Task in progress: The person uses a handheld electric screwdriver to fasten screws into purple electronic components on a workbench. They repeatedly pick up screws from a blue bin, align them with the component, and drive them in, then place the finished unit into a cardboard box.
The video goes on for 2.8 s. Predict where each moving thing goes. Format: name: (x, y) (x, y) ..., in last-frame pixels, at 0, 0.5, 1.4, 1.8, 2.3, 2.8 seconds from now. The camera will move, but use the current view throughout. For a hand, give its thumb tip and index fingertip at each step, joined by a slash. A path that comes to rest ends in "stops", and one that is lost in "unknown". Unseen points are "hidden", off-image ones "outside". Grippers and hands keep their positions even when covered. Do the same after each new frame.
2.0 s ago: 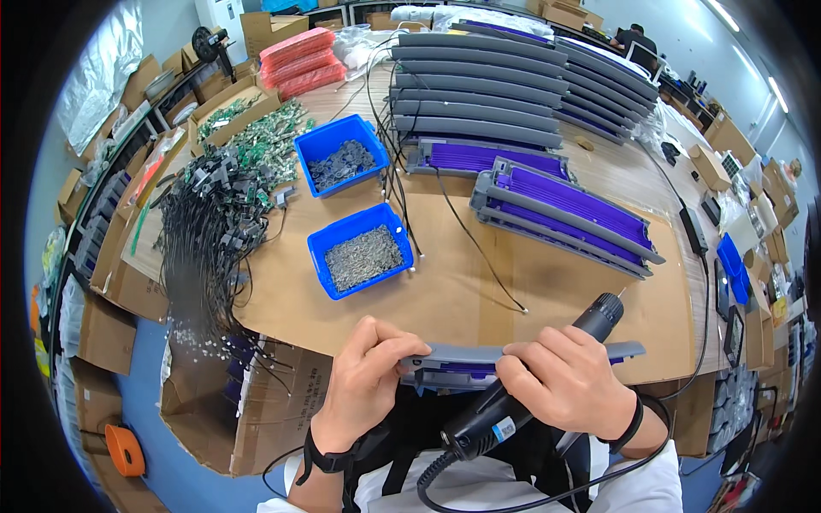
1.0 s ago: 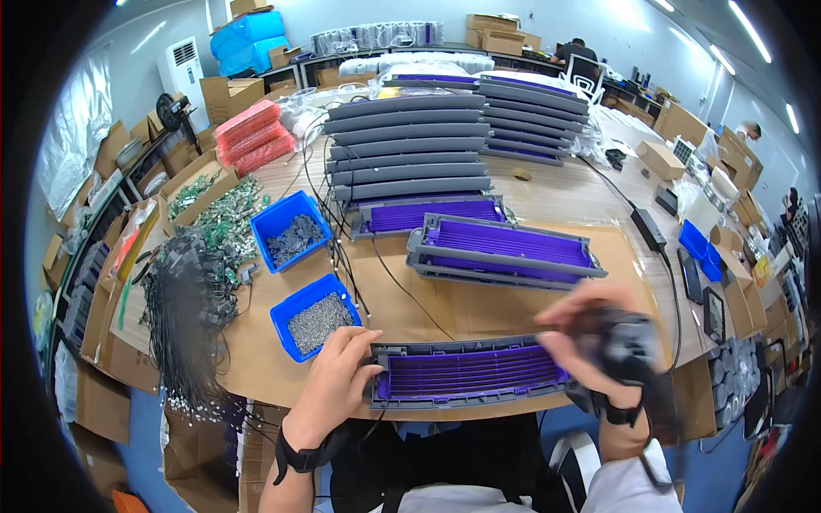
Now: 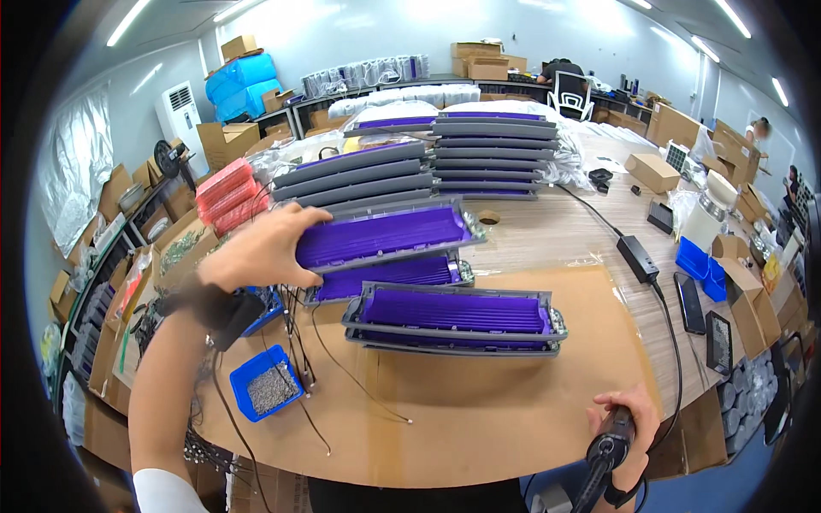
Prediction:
black electric screwdriver: (611, 445) (616, 445) (693, 458) (500, 469) (454, 448) (453, 449)
purple and gray grille housing: (382, 236) (398, 266) stops
purple and gray grille housing: (454, 314) (454, 314) (449, 386) (408, 446) (399, 426) (401, 427)
left hand: (310, 281)/(325, 220) (342, 298)/(349, 250) (367, 434)/(392, 405) (359, 481)/(370, 458) (269, 434)/(267, 419) (228, 338)/(217, 326)
right hand: (588, 410)/(612, 396) (585, 419)/(616, 406) (650, 425)/(690, 412) (501, 459)/(492, 439) (458, 459)/(434, 434) (453, 456)/(431, 435)

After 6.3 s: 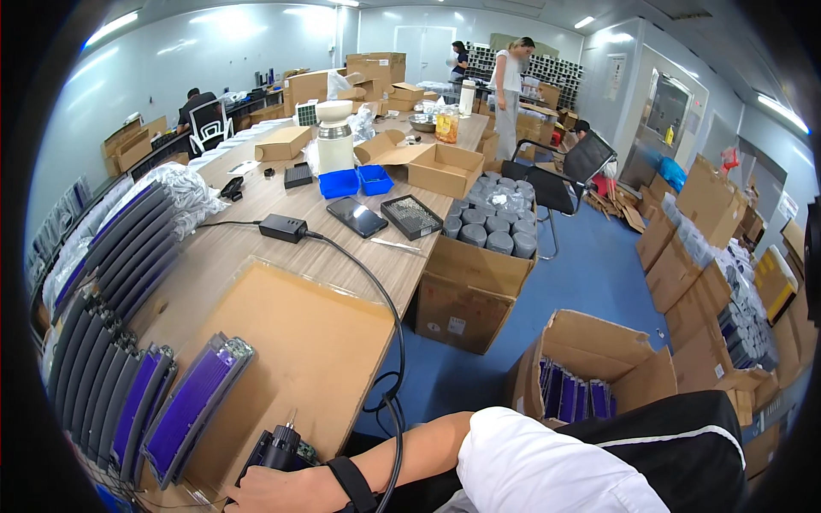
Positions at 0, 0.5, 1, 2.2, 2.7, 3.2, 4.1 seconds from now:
black electric screwdriver: (272, 459) (266, 476) (276, 484) outside outside outside outside
purple and gray grille housing: (303, 459) (303, 457) outside outside outside outside outside
right hand: outside/(246, 502) outside/(251, 506) (279, 499)/(257, 494) outside/(188, 511) outside outside outside

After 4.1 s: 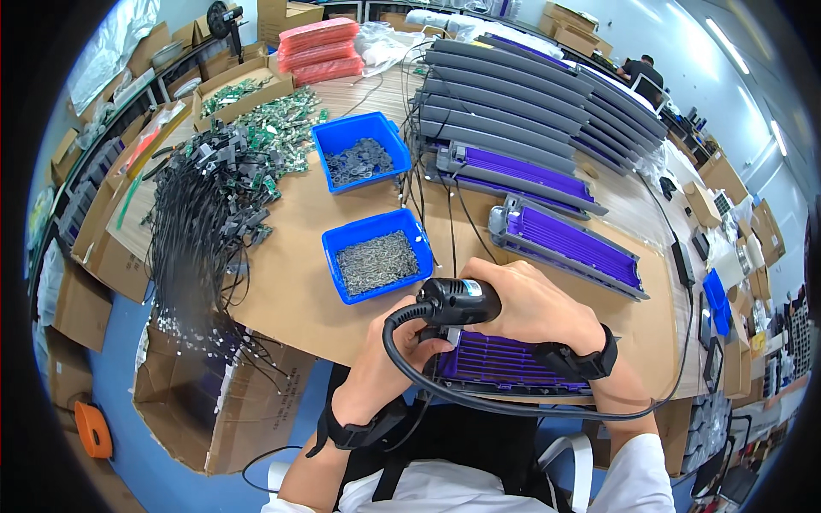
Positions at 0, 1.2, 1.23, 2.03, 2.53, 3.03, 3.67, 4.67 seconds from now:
black electric screwdriver: (472, 304) (471, 309) (468, 309) (465, 301) (464, 302) (459, 303) (447, 295) (574, 192)
black cable with gray connector module: (449, 336) (438, 343) (438, 342) (435, 338) (436, 339) (435, 337) (430, 332) (428, 331)
left hand: (446, 349)/(447, 318) (431, 352)/(438, 325) (430, 350)/(436, 323) (431, 350)/(433, 317) (436, 357)/(434, 323) (432, 344)/(435, 317) (421, 346)/(423, 312) (425, 341)/(428, 315)
right hand: (470, 327)/(467, 286) (475, 337)/(470, 298) (475, 334)/(469, 297) (465, 329)/(458, 285) (465, 329)/(456, 288) (464, 330)/(451, 285) (456, 323)/(442, 288) (473, 238)/(486, 179)

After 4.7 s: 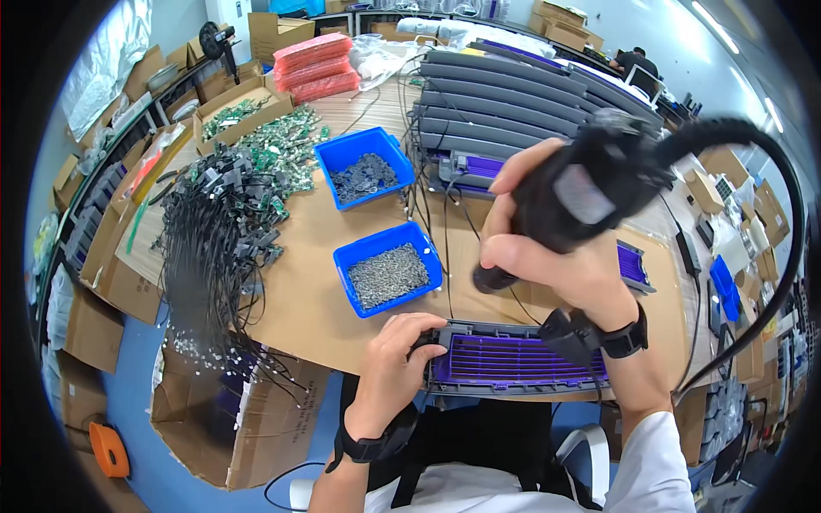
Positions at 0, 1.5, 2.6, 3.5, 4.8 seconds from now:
black electric screwdriver: (571, 199) (518, 217) (527, 216) (585, 237) (567, 254)
left hand: (439, 349)/(440, 323) (441, 347)/(429, 302) (443, 348)/(427, 296) (439, 346)/(439, 318) (443, 347)/(438, 320)
right hand: (478, 249)/(486, 192) (463, 223)/(485, 173) (478, 225)/(494, 170) (507, 262)/(531, 193) (475, 300)/(493, 236)

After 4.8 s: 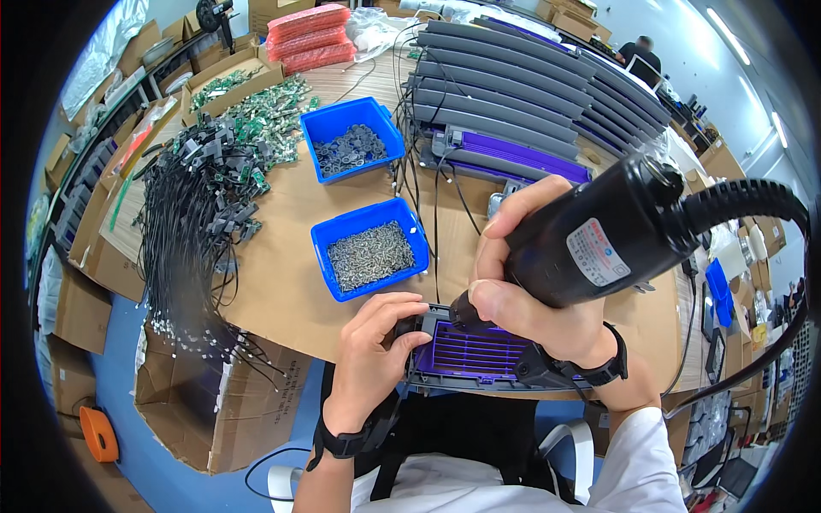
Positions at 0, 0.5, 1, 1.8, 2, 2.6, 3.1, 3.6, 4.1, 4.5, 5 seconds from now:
black electric screwdriver: (577, 246) (551, 259) (587, 230) (486, 203) (488, 204) (517, 191) (527, 190) (529, 191) (530, 192) (529, 192) (523, 196)
left hand: (428, 335)/(424, 306) (426, 333)/(424, 303) (428, 334)/(423, 304) (430, 338)/(427, 307) (429, 337)/(427, 306) (428, 338)/(413, 283) (430, 340)/(407, 270) stops
right hand: (465, 293)/(491, 219) (447, 330)/(469, 274) (477, 280)/(495, 194) (415, 215)/(441, 170) (415, 218)/(441, 171) (465, 186)/(492, 141) (471, 191)/(501, 138) (482, 187)/(506, 139) (479, 194)/(506, 139) (472, 194)/(501, 140) (465, 203)/(495, 145)

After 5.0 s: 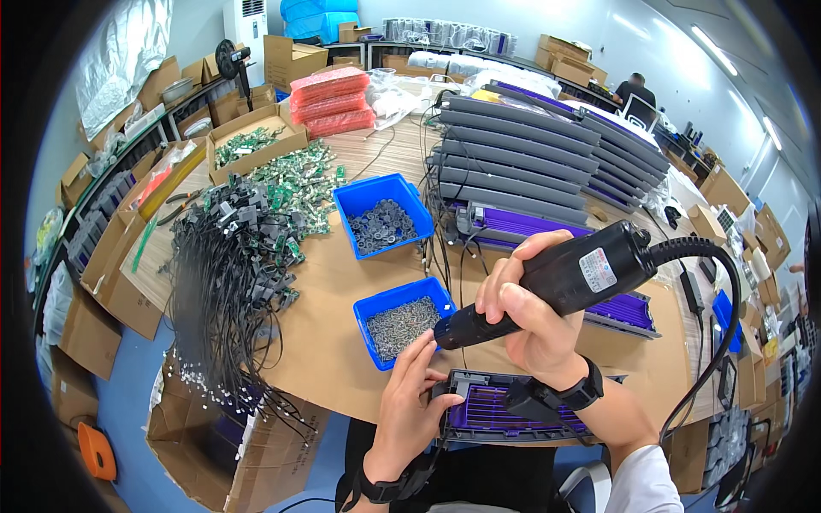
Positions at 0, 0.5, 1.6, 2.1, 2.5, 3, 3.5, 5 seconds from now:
black electric screwdriver: (545, 285) (545, 284) (557, 287) (580, 324) (557, 325) (542, 325) (541, 321) (541, 307)
purple and gray grille housing: (522, 408) (521, 409) (522, 409) (522, 412) (523, 413) (523, 411) (524, 409) (525, 391)
left hand: (460, 398)/(436, 342) (460, 398)/(437, 343) (457, 398)/(443, 351) (457, 396)/(454, 370) (458, 396)/(452, 369) (459, 395)/(452, 370) (460, 395)/(454, 370) (433, 387)/(435, 358)
right hand: (499, 293)/(522, 242) (494, 293)/(518, 245) (496, 298)/(520, 249) (485, 368)/(512, 302) (465, 364)/(490, 306) (457, 365)/(473, 313) (463, 359)/(475, 303) (518, 377)/(540, 276)

